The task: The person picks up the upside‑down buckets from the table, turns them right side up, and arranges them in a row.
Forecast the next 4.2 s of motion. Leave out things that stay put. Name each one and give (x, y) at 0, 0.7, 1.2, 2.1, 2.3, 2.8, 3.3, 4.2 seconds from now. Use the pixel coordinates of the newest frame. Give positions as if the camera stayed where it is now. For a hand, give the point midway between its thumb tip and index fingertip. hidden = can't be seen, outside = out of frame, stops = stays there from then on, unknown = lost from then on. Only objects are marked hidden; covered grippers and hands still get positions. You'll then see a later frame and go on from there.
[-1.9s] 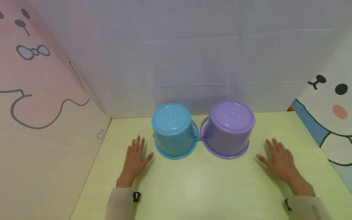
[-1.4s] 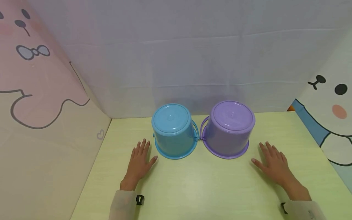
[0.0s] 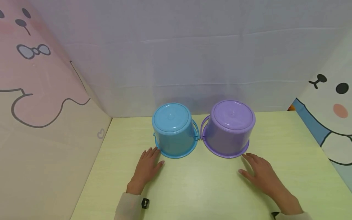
right hand: (240, 163) (222, 167) (206, 163) (190, 158) stops

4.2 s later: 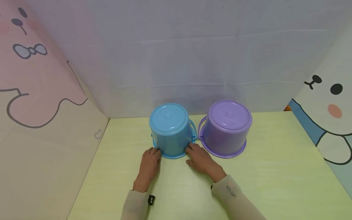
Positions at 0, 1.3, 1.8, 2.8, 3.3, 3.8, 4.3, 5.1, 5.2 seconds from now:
blue plastic bucket: (172, 131) (172, 133) (171, 130) (173, 127) (173, 126) stops
left hand: (159, 159) (157, 158) (158, 157) (159, 154) (159, 153) (157, 151) (156, 150) (154, 147) (154, 147)
right hand: (186, 158) (186, 159) (188, 156) (187, 152) (188, 151) (189, 150) (189, 147) stops

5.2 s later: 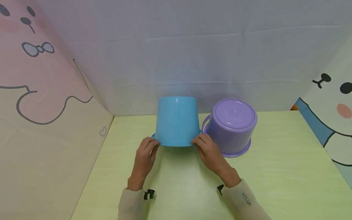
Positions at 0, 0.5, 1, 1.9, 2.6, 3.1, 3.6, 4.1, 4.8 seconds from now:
blue plastic bucket: (178, 122) (177, 121) (177, 122) (177, 126) (177, 130) stops
left hand: (157, 145) (157, 143) (156, 141) (156, 138) (155, 138) (155, 138) (153, 138) (152, 139) (151, 139)
right hand: (193, 145) (194, 143) (193, 142) (192, 140) (191, 139) (194, 141) (200, 141) (200, 142) (198, 147)

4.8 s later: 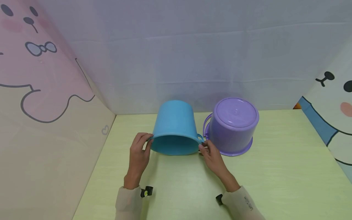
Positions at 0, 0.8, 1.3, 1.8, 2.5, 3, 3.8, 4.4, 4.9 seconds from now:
blue plastic bucket: (175, 128) (175, 132) (176, 132) (176, 135) (175, 135) (176, 135) (176, 135) (176, 132) (176, 129)
left hand: (152, 138) (151, 137) (150, 136) (150, 135) (148, 136) (149, 134) (147, 132) stops
right hand: (199, 146) (199, 146) (201, 146) (202, 144) (202, 141) (203, 140) (203, 137) (203, 134) (202, 130)

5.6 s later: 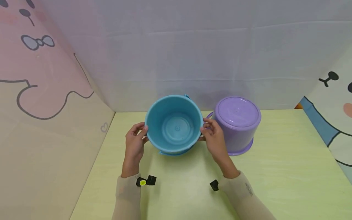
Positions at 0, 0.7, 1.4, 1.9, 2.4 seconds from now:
left hand: (146, 125) (146, 123) (145, 119) stops
right hand: (201, 124) (200, 119) (197, 114) stops

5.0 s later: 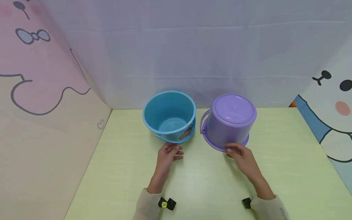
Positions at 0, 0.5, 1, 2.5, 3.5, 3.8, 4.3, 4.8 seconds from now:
left hand: (178, 146) (188, 147) (200, 147) (214, 151) (212, 152) stops
right hand: (226, 148) (235, 147) (242, 147) (241, 153) (238, 156) stops

